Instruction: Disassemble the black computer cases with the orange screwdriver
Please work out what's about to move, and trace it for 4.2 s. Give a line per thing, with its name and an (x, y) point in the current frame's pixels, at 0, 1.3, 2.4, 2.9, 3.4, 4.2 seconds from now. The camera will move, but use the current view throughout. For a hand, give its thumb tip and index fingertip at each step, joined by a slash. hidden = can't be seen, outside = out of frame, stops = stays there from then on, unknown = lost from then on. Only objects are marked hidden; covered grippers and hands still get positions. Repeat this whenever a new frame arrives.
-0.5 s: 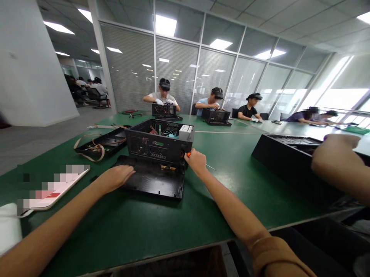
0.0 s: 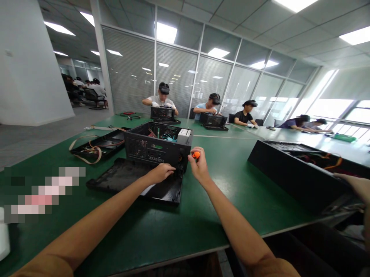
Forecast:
orange screwdriver: (195, 155) (190, 159) (188, 158) (188, 158) (187, 158) (184, 160)
left hand: (174, 172)/(177, 171) (177, 176)/(177, 177) (175, 176)/(175, 176) stops
right hand: (191, 157)/(191, 153) (188, 161)/(191, 149) (189, 161)/(190, 151) (189, 161)/(189, 152) (190, 160)/(190, 150) (186, 164)/(185, 152)

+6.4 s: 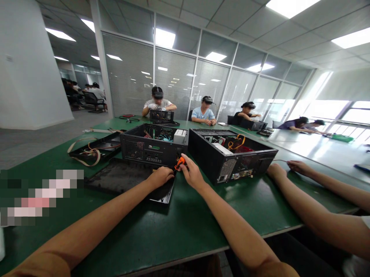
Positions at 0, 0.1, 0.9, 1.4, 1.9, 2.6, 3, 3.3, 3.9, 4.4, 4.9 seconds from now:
orange screwdriver: (180, 162) (180, 162) (182, 162) (183, 161) (184, 162) (189, 167) (184, 183) (190, 168) (180, 153) (177, 144) (169, 143)
open black computer case: (154, 145) (154, 145) (154, 145) (154, 145) (154, 145) (154, 145) (155, 143) (161, 134) (161, 122) (159, 121) (157, 122)
flat black case panel: (132, 179) (132, 179) (132, 179) (132, 179) (132, 179) (132, 179) (141, 174) (155, 160) (160, 141) (162, 136) (157, 133)
left hand: (174, 176)/(173, 178) (174, 177)/(172, 178) (173, 177)/(172, 178) (173, 176)/(172, 178) (173, 177)/(173, 178) (168, 173)/(169, 175) (149, 150)/(149, 152) (157, 143)/(158, 144) (159, 145)/(159, 147) (161, 151)/(162, 153) (156, 150)/(156, 151)
right hand: (183, 166)/(181, 154) (183, 166)/(181, 154) (184, 165)/(183, 154) (184, 163)/(183, 154) (183, 164)/(183, 156) (179, 173)/(176, 168) (155, 192)/(164, 188) (171, 172)/(175, 169) (168, 147)/(174, 149) (168, 139)/(174, 140) (158, 139)/(160, 139)

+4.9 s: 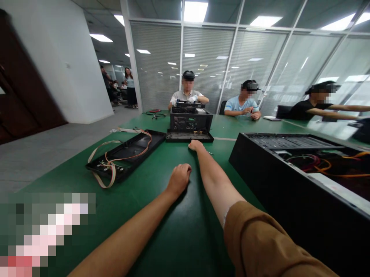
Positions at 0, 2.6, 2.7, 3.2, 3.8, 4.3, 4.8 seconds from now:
orange screwdriver: (205, 151) outside outside outside outside outside outside
open black computer case: (191, 122) (193, 129) stops
flat black case panel: (190, 136) (208, 149) stops
left hand: (190, 170)/(191, 171) (144, 242)/(140, 221) (146, 243)/(144, 221) outside outside outside (157, 267)/(161, 250)
right hand: (190, 145)/(192, 144) outside outside outside outside outside unknown

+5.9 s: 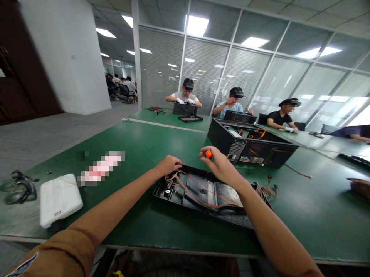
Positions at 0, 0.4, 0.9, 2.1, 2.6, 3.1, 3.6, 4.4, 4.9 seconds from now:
orange screwdriver: (208, 155) (193, 146) (190, 154) (185, 153) (184, 155) (186, 152) (185, 152) stops
left hand: (182, 166)/(182, 166) (175, 169)/(174, 169) stops
right hand: (205, 159)/(202, 152) (190, 145)/(195, 141) (188, 153)/(192, 148) (186, 154)/(187, 147) (184, 155)/(183, 148) (187, 153)/(188, 144) (185, 154)/(187, 145) (186, 154)/(187, 144) (186, 154)/(184, 143)

